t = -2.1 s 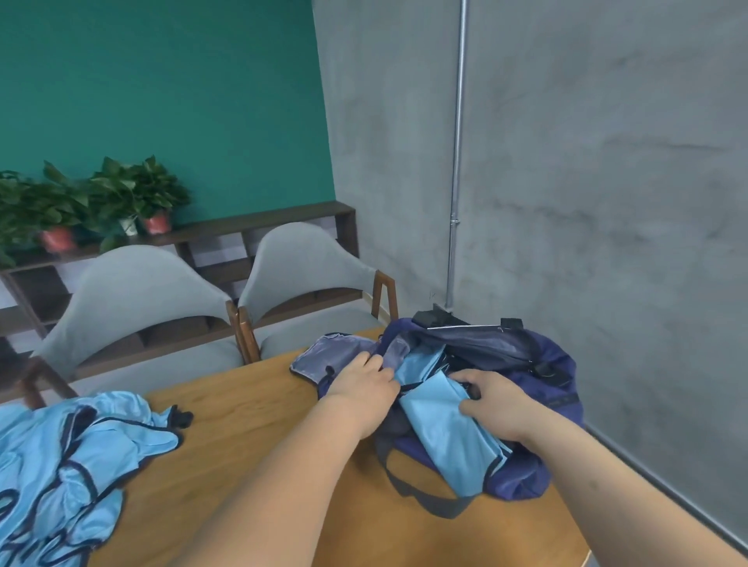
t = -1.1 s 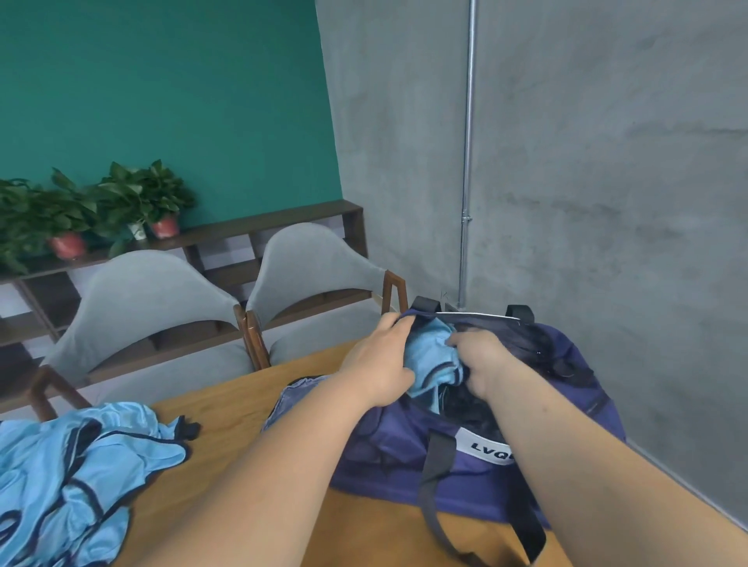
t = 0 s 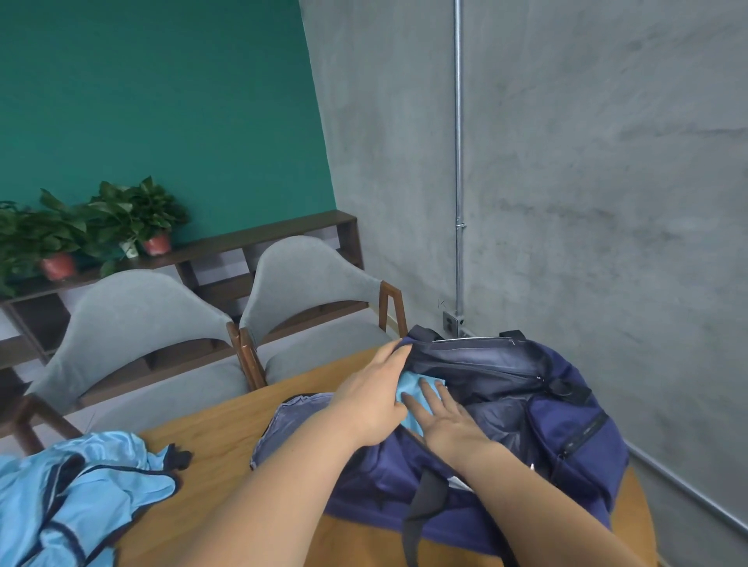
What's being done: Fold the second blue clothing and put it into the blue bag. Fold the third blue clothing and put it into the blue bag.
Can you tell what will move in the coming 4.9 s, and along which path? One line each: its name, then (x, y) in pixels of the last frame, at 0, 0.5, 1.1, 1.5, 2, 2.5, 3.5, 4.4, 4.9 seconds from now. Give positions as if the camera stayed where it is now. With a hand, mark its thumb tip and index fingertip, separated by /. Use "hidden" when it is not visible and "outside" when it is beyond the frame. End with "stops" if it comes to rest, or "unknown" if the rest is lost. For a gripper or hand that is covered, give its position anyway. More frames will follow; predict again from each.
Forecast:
navy blue duffel bag: (485, 444) (489, 455) (370, 509) stops
light blue vest with dark trim: hidden hidden (47, 548) (47, 548) (47, 548) (47, 548) outside (192, 510) (209, 564)
left hand: (397, 400)/(410, 341) (387, 407)/(398, 356) (267, 521)/(276, 443) outside/(152, 553) outside outside/(18, 541) outside outside outside
right hand: (400, 422)/(405, 388) (413, 414)/(413, 380) (314, 476)/(316, 426) outside/(216, 524) (233, 545)/(256, 495) (121, 559)/(145, 498) outside (258, 482)/(262, 499) outside

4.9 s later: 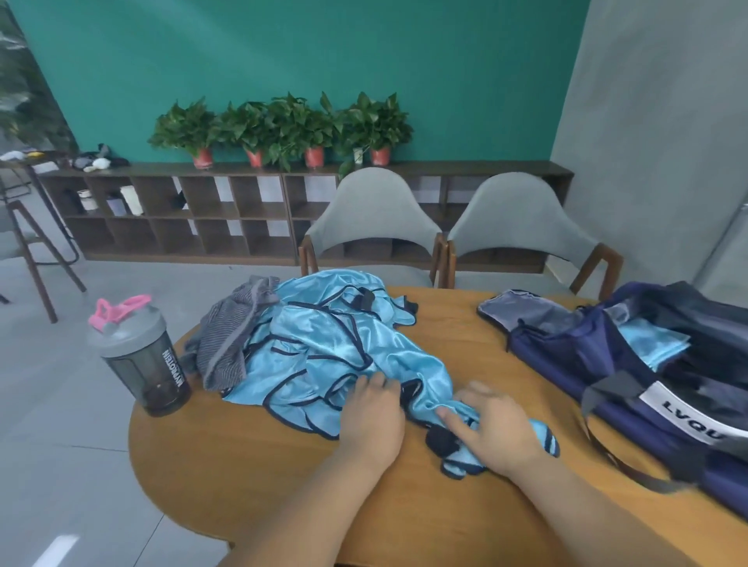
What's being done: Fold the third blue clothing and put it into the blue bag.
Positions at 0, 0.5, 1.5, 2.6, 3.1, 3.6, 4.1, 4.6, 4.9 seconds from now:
light blue vest with dark trim: (421, 380) (439, 410) (482, 415) (440, 444) (449, 438) (466, 377) (450, 374) (448, 358) (446, 357)
left hand: (391, 399)/(394, 392) (415, 427)/(421, 423) (455, 373)/(446, 344) (393, 361)/(383, 364) (403, 376)/(410, 351) (388, 319)/(403, 288) (414, 313)/(406, 279) (418, 401)/(419, 383) (462, 459)/(451, 404)
right hand: (441, 408)/(454, 420) (422, 375)/(410, 366) (488, 368)/(486, 343) (463, 381)/(463, 363) (461, 369)/(480, 375) (526, 295)/(548, 292) (484, 324)/(495, 301) (476, 419)/(473, 407) (459, 421)/(469, 386)

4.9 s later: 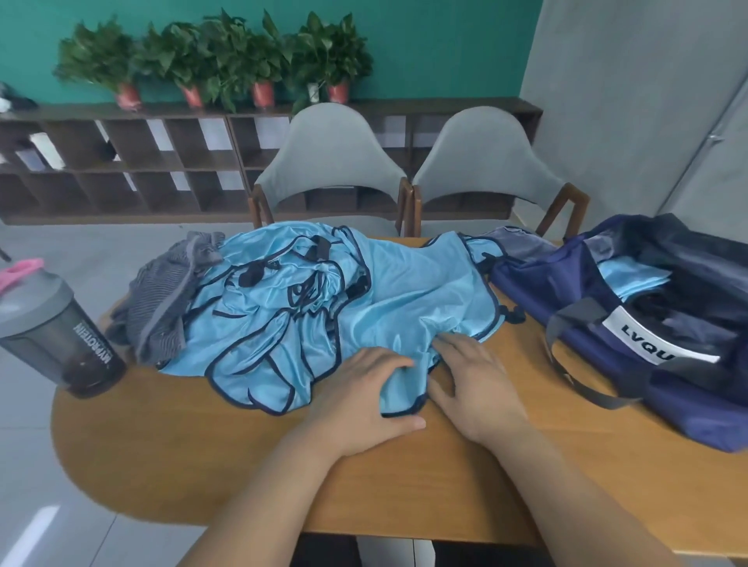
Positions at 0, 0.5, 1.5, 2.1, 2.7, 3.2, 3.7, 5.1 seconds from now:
light blue vest with dark trim: (411, 310) (417, 309) (413, 306) (421, 311) (416, 305) (414, 309) (415, 312) (428, 256)
left hand: (426, 416)/(415, 360) (375, 354)/(377, 346) (327, 333)/(334, 335) (325, 332)/(323, 330) (280, 332)/(278, 330) (281, 326)/(285, 336) (277, 337)/(283, 324) (267, 189)/(260, 190)
right hand: (424, 376)/(434, 339) (453, 350)/(464, 366) (468, 362)/(467, 342) (509, 368)/(503, 332) (510, 358)/(506, 337) (523, 333)/(513, 347) (526, 343)/(521, 330) (583, 179)/(597, 177)

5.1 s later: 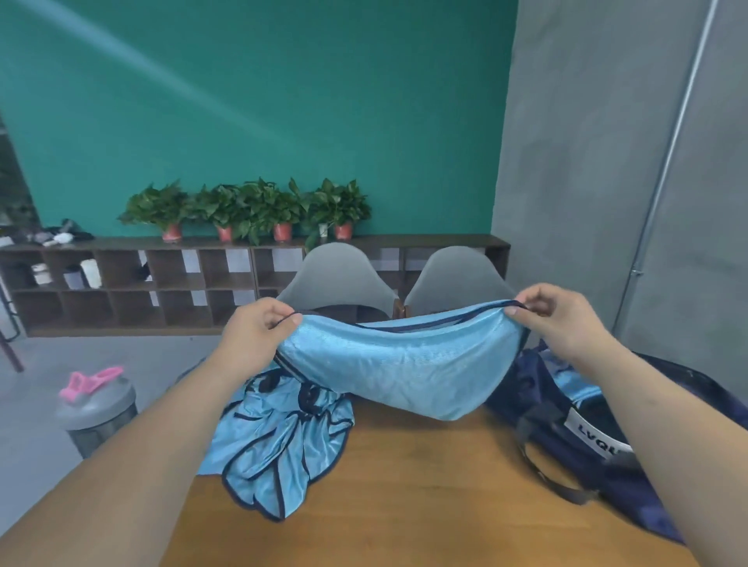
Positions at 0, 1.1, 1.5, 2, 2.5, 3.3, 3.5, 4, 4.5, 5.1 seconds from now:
light blue vest with dark trim: (409, 362) (421, 262) (419, 234) (415, 290) (422, 282) (415, 400) (413, 400) (420, 399) (422, 405) (413, 434)
left hand: (300, 316)/(295, 317) (253, 133)/(269, 135) (206, 24)/(215, 17) (267, 151)/(272, 151) (296, 245)/(301, 240) (308, 464)/(307, 454) (308, 462)/(310, 455) (318, 460)/(314, 452) (305, 458)/(306, 452) (299, 498)/(308, 487)
right hand: (507, 310)/(516, 309) (592, 120)/(582, 117) (668, 29)/(659, 8) (553, 161)/(549, 153) (569, 258)/(563, 245) (509, 462)/(506, 455) (516, 455)/(511, 446) (521, 459)/(520, 451) (541, 457)/(532, 441) (555, 496)/(548, 484)

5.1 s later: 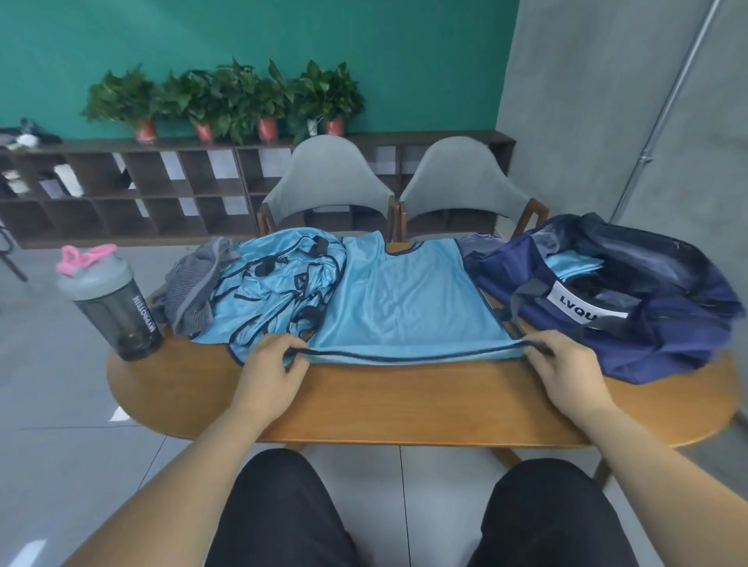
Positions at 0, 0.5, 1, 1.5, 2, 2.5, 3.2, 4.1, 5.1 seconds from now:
light blue vest with dark trim: (403, 304) (413, 317) (417, 335) (419, 376) (414, 357) (415, 376) (403, 389) (400, 380) (388, 386)
left hand: (300, 357)/(308, 349) (298, 348)/(302, 341) (328, 299)/(323, 314) (319, 350)/(312, 360) (316, 327)/(315, 325) (343, 342)/(346, 312) (348, 296)/(350, 270) (346, 253)/(356, 237) (325, 289)/(326, 266)
right hand: (529, 351)/(524, 342) (547, 342)/(544, 336) (508, 305)/(503, 303) (518, 356)/(520, 353) (502, 322)/(505, 319) (477, 336)/(479, 315) (382, 324)/(386, 305) (384, 319)/(386, 305) (373, 296)/(374, 281)

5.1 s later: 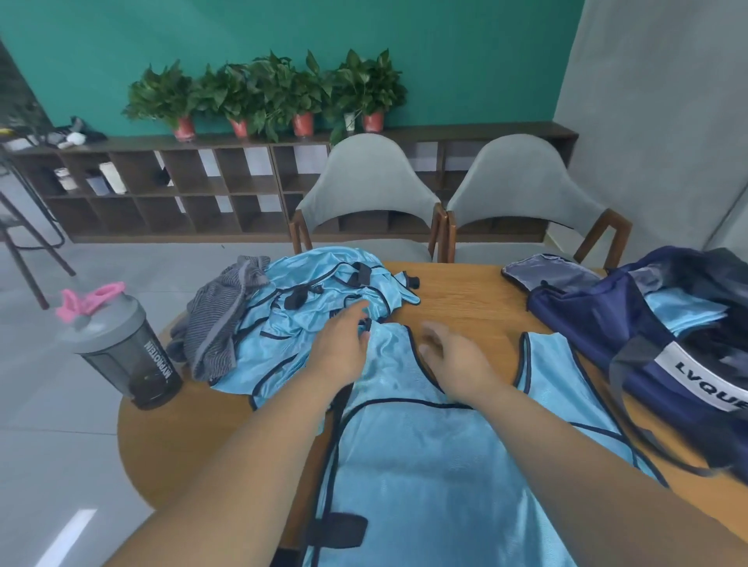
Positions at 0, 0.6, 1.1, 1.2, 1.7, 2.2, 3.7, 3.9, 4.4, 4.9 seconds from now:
light blue vest with dark trim: (438, 462) (435, 450) (436, 452) (434, 452) (475, 471) (475, 471) (485, 477) (482, 472) (469, 465) (475, 446)
left hand: (364, 331)/(366, 302) (366, 307)/(367, 305) (356, 303)/(360, 288) (360, 310)/(367, 280) (452, 380)/(438, 347) (461, 378)/(447, 350) (359, 403)/(367, 392) (354, 395)/(358, 388) (355, 404)/(363, 391) (355, 362)/(371, 349)
right hand: (423, 345)/(422, 323) (404, 319)/(418, 317) (411, 314)/(420, 305) (445, 318)/(449, 305) (518, 369)/(511, 335) (520, 360)/(521, 335) (601, 427)/(611, 416) (609, 406)/(604, 400) (590, 426)/(575, 413) (592, 380)/(576, 364)

